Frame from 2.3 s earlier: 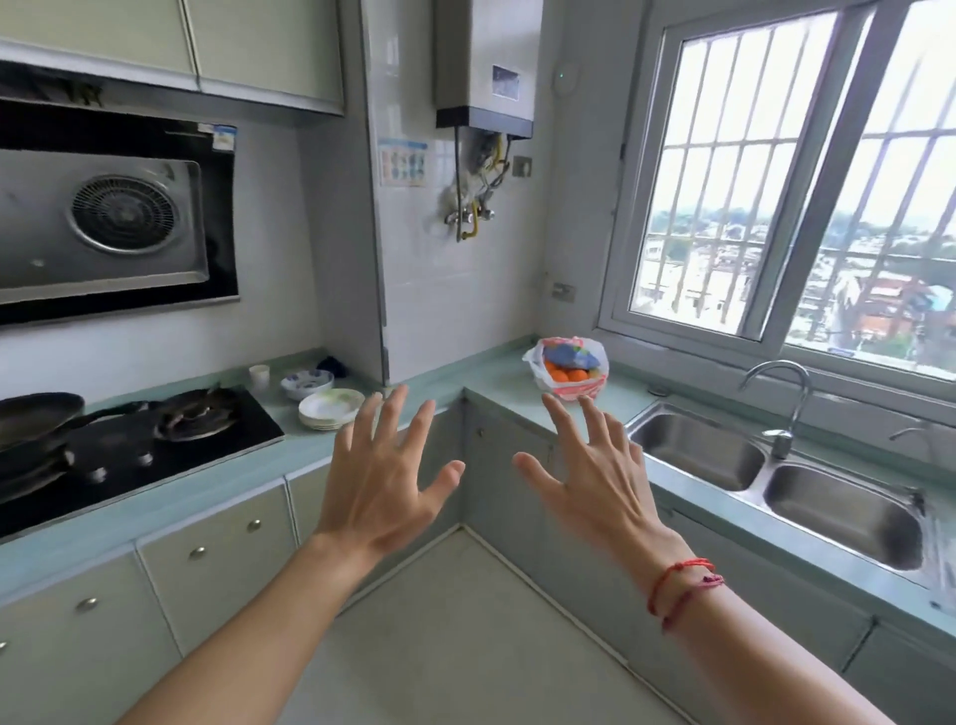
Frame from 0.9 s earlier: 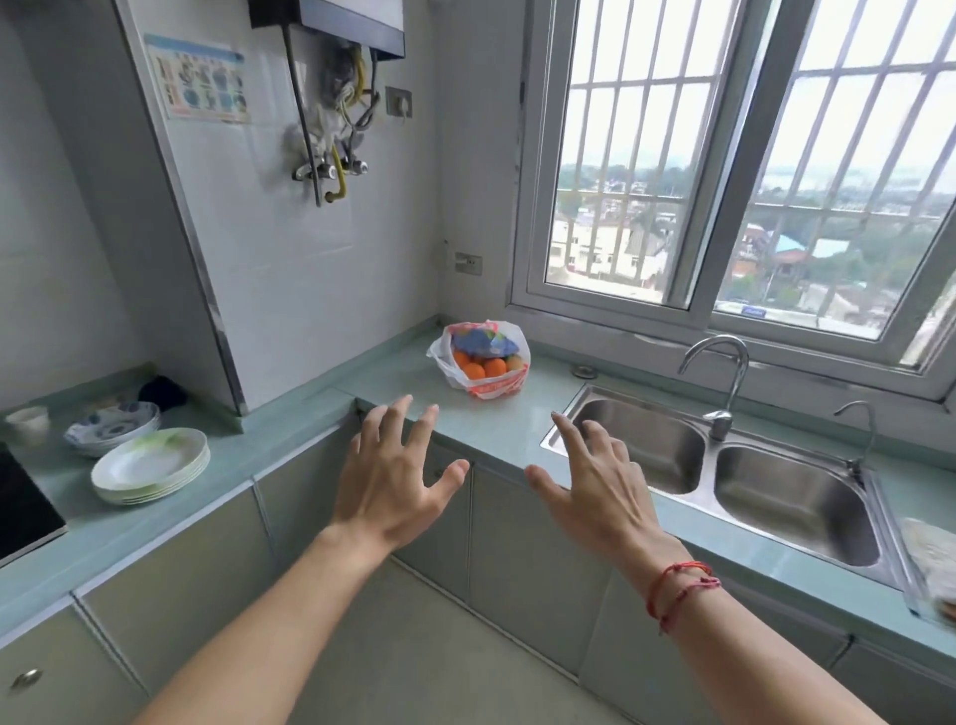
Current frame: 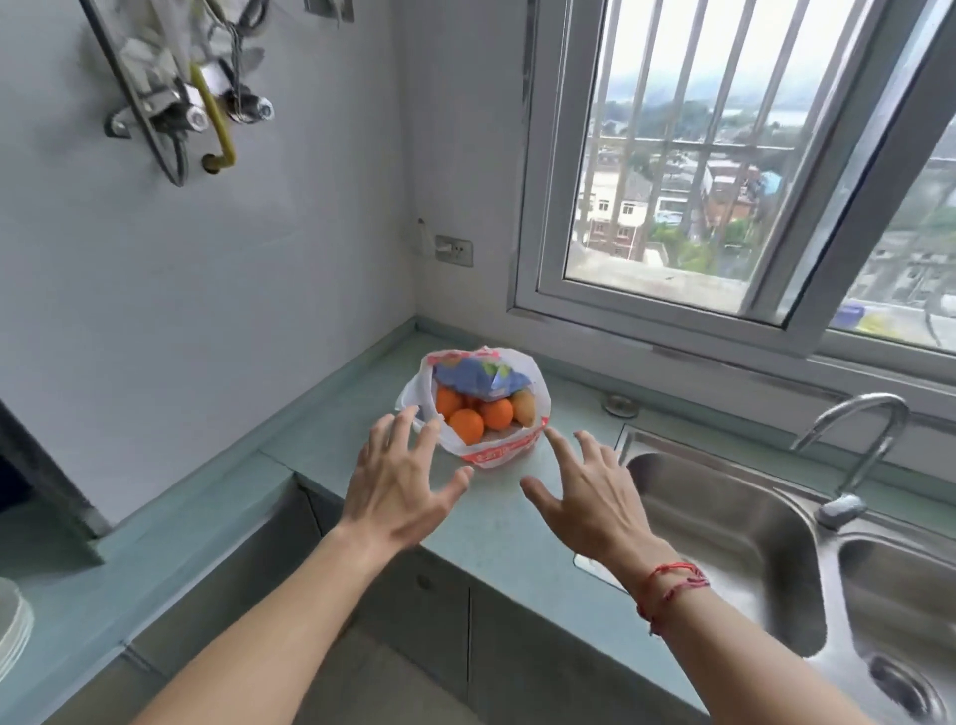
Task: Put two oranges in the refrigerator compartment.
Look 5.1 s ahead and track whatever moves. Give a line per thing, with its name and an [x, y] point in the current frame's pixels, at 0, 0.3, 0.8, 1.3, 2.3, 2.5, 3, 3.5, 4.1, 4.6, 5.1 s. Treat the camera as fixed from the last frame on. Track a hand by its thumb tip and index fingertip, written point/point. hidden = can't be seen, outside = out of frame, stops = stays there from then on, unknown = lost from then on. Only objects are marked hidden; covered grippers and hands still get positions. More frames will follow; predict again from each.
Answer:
orange: [466, 426] [466, 426] [466, 426] [466, 426] [465, 416] [463, 424] [459, 386] [474, 282] [509, 248] [641, 268] [943, 380]
orange: [497, 413] [497, 413] [497, 413] [497, 413] [493, 413] [495, 420] [510, 393] [553, 288] [598, 254] [755, 300] outside
left hand: [466, 467]/[435, 418] [471, 412]/[446, 378] [459, 386]/[445, 370] [474, 401]/[460, 387] [458, 442]/[471, 416] [455, 444]/[466, 422] [459, 412]/[467, 373] [486, 314]/[486, 264] [516, 282]/[525, 229] [637, 312]/[662, 253] [916, 434]/outside
right hand: [525, 473]/[551, 420] [510, 423]/[533, 390] [483, 400]/[505, 388] [488, 405]/[501, 404] [483, 415]/[499, 397] [483, 422]/[499, 409] [505, 408]/[498, 372] [539, 308]/[539, 265] [581, 281]/[586, 225] [722, 323]/[748, 263] outside

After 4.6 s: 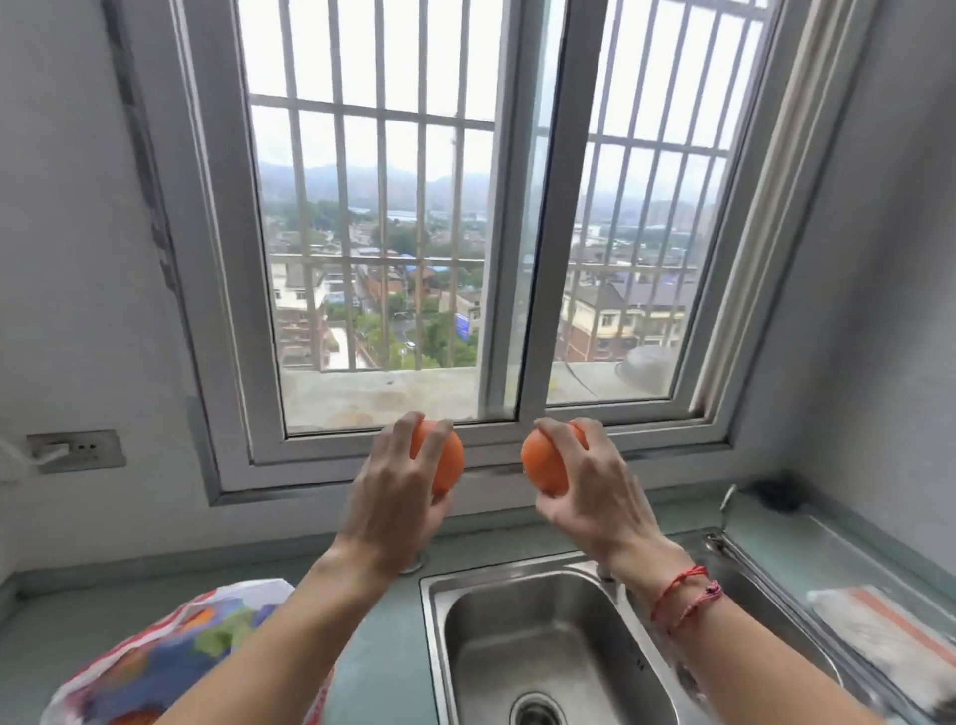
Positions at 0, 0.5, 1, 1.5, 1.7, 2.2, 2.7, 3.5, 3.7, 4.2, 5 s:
orange: [429, 456] [742, 513] outside hidden hidden hidden hidden hidden hidden hidden hidden
orange: [556, 459] [949, 588] outside hidden hidden hidden hidden hidden hidden hidden hidden
left hand: [443, 511]/[447, 433] [750, 570]/[778, 491] outside unknown
right hand: [539, 497]/[537, 424] [901, 618]/[921, 523] outside unknown

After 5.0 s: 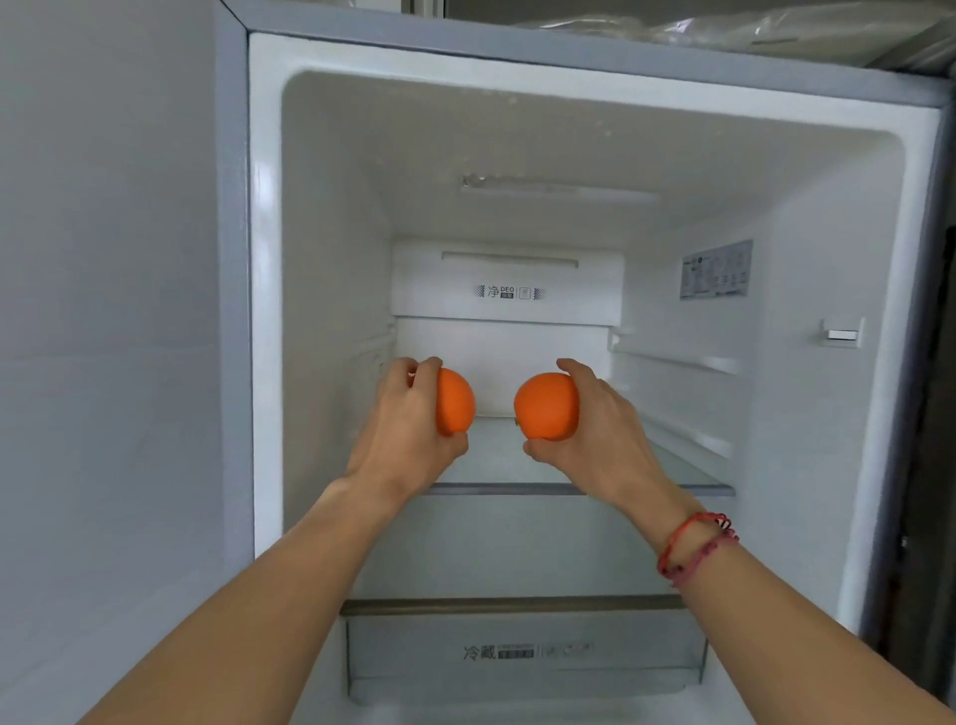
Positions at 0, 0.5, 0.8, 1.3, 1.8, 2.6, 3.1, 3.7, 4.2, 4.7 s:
orange: [444, 402] [449, 376] [436, 384] [428, 401] stops
orange: [547, 407] [511, 376] [485, 387] [478, 397] stops
left hand: [460, 434]/[437, 359] [457, 397]/[442, 351] [441, 401]/[434, 365] [437, 411]/[428, 381] [434, 420]/[428, 375] [458, 396]/[434, 353] [488, 427]/[444, 384] [494, 478]/[449, 424] [462, 559]/[417, 492] outside/[415, 594]
right hand: [524, 444]/[558, 358] [499, 404]/[514, 346] [481, 410]/[488, 360] [475, 418]/[480, 376] [473, 418]/[475, 366] [474, 410]/[489, 354] [509, 432]/[530, 367] [533, 472]/[554, 402] [542, 543]/[570, 455] outside/[629, 566]

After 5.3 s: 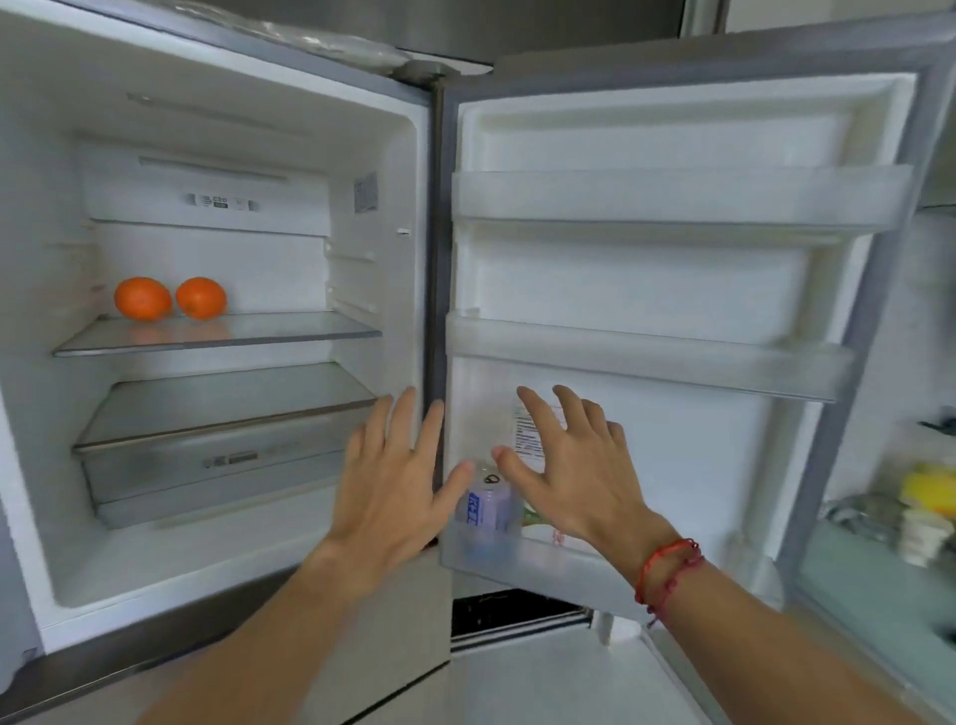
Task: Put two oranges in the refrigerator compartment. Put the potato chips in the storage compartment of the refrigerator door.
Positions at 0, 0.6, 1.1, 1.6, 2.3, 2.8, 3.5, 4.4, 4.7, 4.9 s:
left hand: [465, 458]/[430, 412] [856, 591]/[810, 512] outside unknown
right hand: [501, 445]/[524, 385] [909, 607]/outside unknown

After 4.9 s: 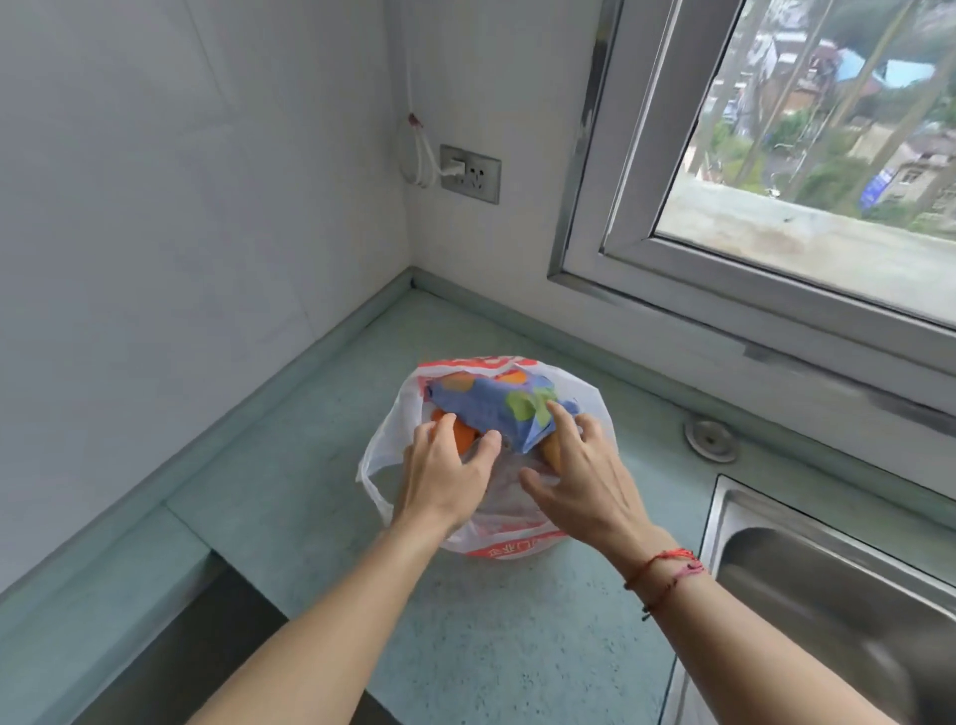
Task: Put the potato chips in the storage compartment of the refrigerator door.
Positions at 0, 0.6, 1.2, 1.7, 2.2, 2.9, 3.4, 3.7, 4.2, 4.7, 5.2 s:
blue Lay's potato chip bag: [499, 407] [499, 400] [489, 442] [467, 489] [539, 445] outside hidden hidden hidden hidden hidden
left hand: [493, 432]/[474, 429] [516, 369]/[484, 409] [487, 441]/[467, 443] [432, 530]/[430, 460] [487, 440]/[483, 392] outside unknown
right hand: [527, 472]/[546, 406] [535, 406]/[556, 408] [539, 410]/[542, 437] [511, 489]/[495, 486] [620, 464]/[591, 427] outside unknown

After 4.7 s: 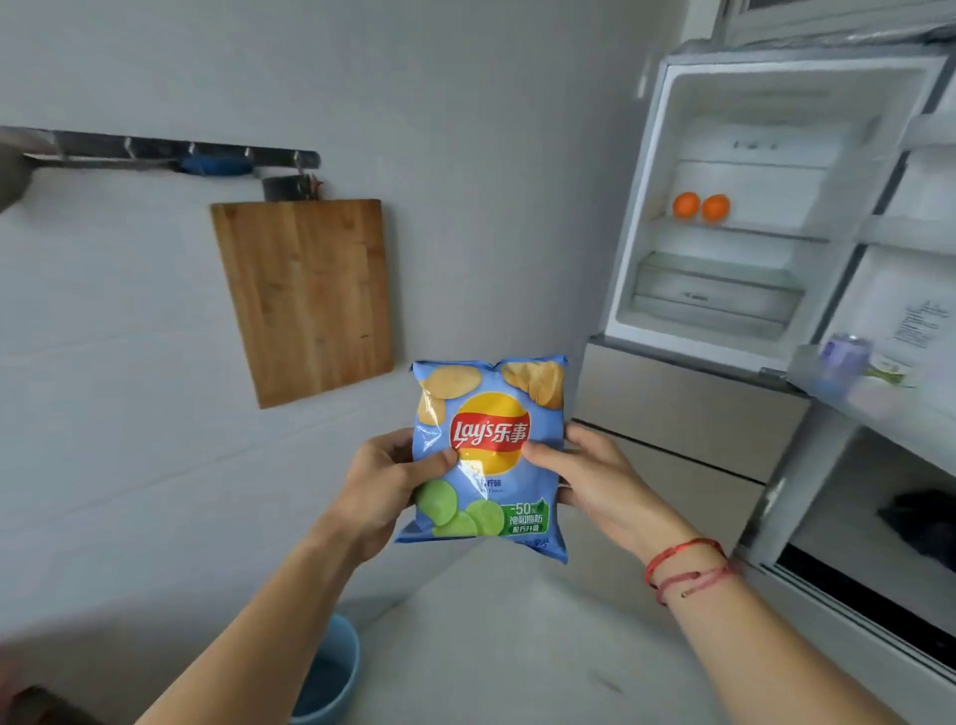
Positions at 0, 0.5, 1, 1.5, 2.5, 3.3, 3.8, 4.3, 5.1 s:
blue Lay's potato chip bag: [487, 453] [659, 420] [669, 364] [664, 315] [779, 304] [932, 344] outside outside outside
left hand: [453, 457]/[457, 446] [631, 418]/[634, 407] [646, 361]/[648, 355] [645, 310]/[648, 306] [757, 301]/[766, 295] [905, 335]/[918, 332] outside outside outside
right hand: [520, 450]/[517, 436] [692, 417]/[688, 407] [694, 362]/[693, 356] [684, 313]/[687, 307] [801, 305]/[805, 300] outside outside outside outside

